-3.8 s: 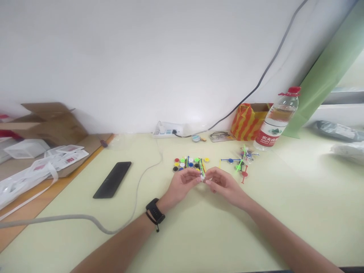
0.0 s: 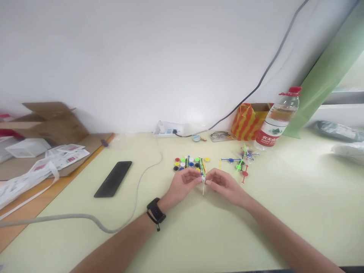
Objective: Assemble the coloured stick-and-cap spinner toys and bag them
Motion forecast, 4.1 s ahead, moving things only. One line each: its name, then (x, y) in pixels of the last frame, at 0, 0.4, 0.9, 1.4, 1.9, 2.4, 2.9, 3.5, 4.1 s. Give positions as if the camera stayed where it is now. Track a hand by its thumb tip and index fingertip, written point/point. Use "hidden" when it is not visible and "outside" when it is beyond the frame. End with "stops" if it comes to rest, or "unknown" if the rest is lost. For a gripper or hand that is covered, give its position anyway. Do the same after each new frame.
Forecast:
white spinner toy: (204, 180) (206, 180) (230, 166) (229, 165) stops
yellow arrow stick: hidden hidden (220, 168) (219, 169) (213, 182) (207, 179) (201, 179) (212, 176) (216, 167)
left hand: (204, 180)/(201, 176) (205, 182)/(204, 175) (206, 185)/(205, 182) (208, 185)/(207, 185) (208, 186)/(207, 184) (209, 187)/(208, 192) (206, 180)/(207, 186) stops
right hand: (207, 182)/(208, 184) (207, 180)/(207, 184) (230, 165)/(234, 169) (224, 172)/(221, 171) (218, 176)/(216, 178) (213, 177)/(210, 177) (206, 189)/(197, 178) (215, 177)/(213, 175) (217, 174)/(217, 176)

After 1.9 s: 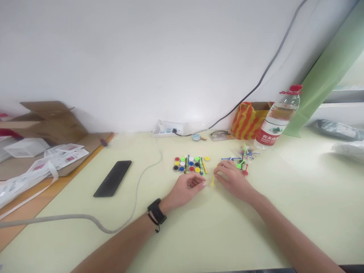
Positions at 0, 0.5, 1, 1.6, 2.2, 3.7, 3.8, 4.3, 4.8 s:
yellow arrow stick: (213, 181) (207, 179) (201, 179) (212, 175) (216, 166) (220, 170) (220, 170) (222, 170) (219, 186)
yellow round cap: (207, 159) (207, 159) (207, 159) (207, 159) (207, 159) (210, 167) (210, 168) (211, 167) (210, 188)
left hand: (208, 185)/(207, 184) (209, 187)/(208, 191) (206, 180)/(207, 186) (207, 182)/(207, 186) (207, 182)/(207, 186) (206, 185)/(206, 186) (206, 185)/(206, 185) (206, 185)/(207, 186) (210, 195)/(207, 180)
right hand: (218, 175)/(216, 177) (213, 177)/(210, 177) (206, 189)/(197, 178) (215, 176)/(214, 174) (217, 173)/(217, 175) (227, 172)/(232, 179) (227, 173)/(233, 179) (227, 173)/(234, 179) (226, 179)/(234, 182)

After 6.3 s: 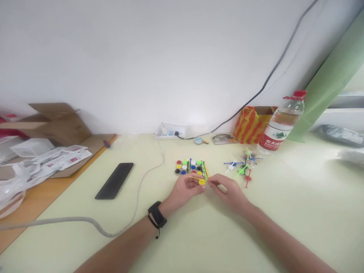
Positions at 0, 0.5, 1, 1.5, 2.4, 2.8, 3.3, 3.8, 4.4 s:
white spinner toy: (231, 167) (231, 167) (231, 167) (231, 167) (231, 167) (231, 167) (228, 166) (221, 169) (222, 170)
yellow arrow stick: (200, 179) (197, 181) (199, 184) (207, 183) (201, 176) (198, 173) (196, 173) (196, 176) (195, 176)
yellow round cap: (202, 182) (200, 179) (201, 183) (206, 181) (202, 176) (199, 174) (196, 173) stops
blue spinner toy: (234, 164) (234, 164) (234, 164) (234, 164) (234, 164) (234, 164) (234, 164) (232, 167) (230, 172)
green spinner toy: (242, 171) (242, 171) (242, 171) (242, 171) (242, 171) (242, 171) (233, 170) (228, 173) (232, 176)
red spinner toy: (248, 178) (248, 178) (248, 178) (248, 178) (248, 178) (248, 178) (233, 178) (229, 180) (224, 182)
left hand: (207, 187)/(205, 181) (204, 180)/(202, 177) (207, 186)/(202, 185) (205, 183)/(204, 178) (202, 178)/(200, 175) (195, 171)/(196, 172) (193, 169)/(195, 174) stops
right hand: (212, 184)/(208, 185) (211, 181)/(205, 185) (208, 183)/(209, 183) (213, 174)/(213, 170) (223, 165)/(228, 174) (243, 162)/(250, 167) (228, 174)/(227, 159) (219, 178)/(219, 169) (224, 181)/(220, 167)

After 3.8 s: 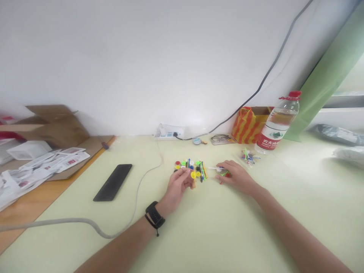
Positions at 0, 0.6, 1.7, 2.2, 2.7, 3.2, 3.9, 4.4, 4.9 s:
white spinner toy: (218, 169) (219, 170) (207, 204) (207, 203) (208, 203) (205, 199) stops
yellow arrow stick: (194, 176) (193, 176) (197, 174) (206, 184) (210, 193) (212, 198) (210, 194) stops
yellow round cap: (193, 174) (193, 175) (197, 174) (206, 183) (210, 193) stops
blue spinner toy: (229, 167) (227, 172) hidden (217, 199) (217, 199) (221, 195) stops
green spinner toy: (225, 173) (229, 175) (216, 206) (216, 206) (216, 206) (228, 197) (218, 198) stops
red spinner toy: (226, 179) (222, 181) (214, 215) (214, 215) (214, 215) (213, 210) (212, 204) stops
black spinner toy: hidden hidden (225, 192) (228, 198) stops
small clear plastic bag: (197, 131) (197, 131) (197, 131) (197, 131) (197, 131) (197, 131) (197, 131) (203, 144) (196, 147)
left hand: (192, 171)/(193, 174) (192, 170)/(191, 174) (197, 177)/(192, 176) (210, 196)/(204, 176) (220, 228)/(221, 190) (217, 199)/(223, 186) (229, 153)/(229, 156) (203, 142)/(201, 130) (186, 139)/(183, 140)
right hand: (217, 177)/(217, 169) (222, 181)/(218, 167) (210, 201)/(210, 195) (212, 184)/(210, 185) (215, 192)/(213, 194) (222, 172)/(219, 173) (198, 136)/(197, 133) (214, 139)/(211, 139) (209, 154)/(202, 136)

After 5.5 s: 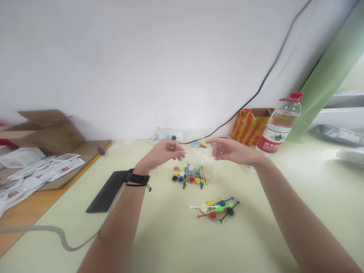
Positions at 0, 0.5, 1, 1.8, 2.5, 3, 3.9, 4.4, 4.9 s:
white spinner toy: (204, 208) (204, 208) (204, 208) (204, 208) (204, 208) (204, 208) (195, 206) (218, 173) (226, 137)
yellow arrow stick: (211, 203) (211, 203) (211, 203) (211, 203) (211, 203) (211, 203) (217, 187) (220, 178) (219, 143)
small clear plastic bag: (197, 155) (198, 156) (195, 157) (194, 169) (193, 172) (200, 162) (190, 163) (193, 165) (195, 163)
left hand: (188, 154)/(185, 155) (189, 162)/(187, 163) (186, 165)/(188, 157) (199, 165)/(199, 167) (200, 160)/(193, 173) (206, 182)/(210, 145) (190, 168)/(189, 153) (191, 173)/(193, 157) (193, 170)/(197, 155)
right hand: (217, 158)/(206, 144) (209, 149)/(213, 143) (203, 151)/(202, 149) (201, 153)/(198, 153) (201, 166)/(189, 171) (206, 136)/(195, 148) (203, 209)/(199, 209) (220, 175)/(217, 175) (230, 136)/(231, 134)

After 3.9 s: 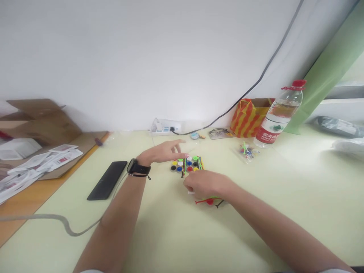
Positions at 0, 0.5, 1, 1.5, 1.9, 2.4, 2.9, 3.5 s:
white spinner toy: (192, 193) (215, 161) (224, 126) (208, 134) (207, 141) (201, 146) (195, 151) (189, 157)
yellow arrow stick: (214, 175) (217, 167) (217, 132) (203, 140) (201, 145) (197, 151) (193, 155) (189, 159)
small clear plastic bag: (188, 152) (191, 154) (193, 152) (190, 155) (190, 158) stops
left hand: (187, 157)/(187, 143) (188, 162)/(190, 147) (190, 159)/(194, 145) (193, 154)/(200, 144) (193, 153)/(200, 147) (193, 153)/(203, 148) unknown
right hand: (200, 196)/(195, 196) (216, 163)/(214, 163) (228, 124)/(229, 123) (211, 132)/(212, 130) (209, 137)/(209, 134) (205, 140)/(201, 139) (203, 138)/(204, 138) (201, 152)/(201, 150)

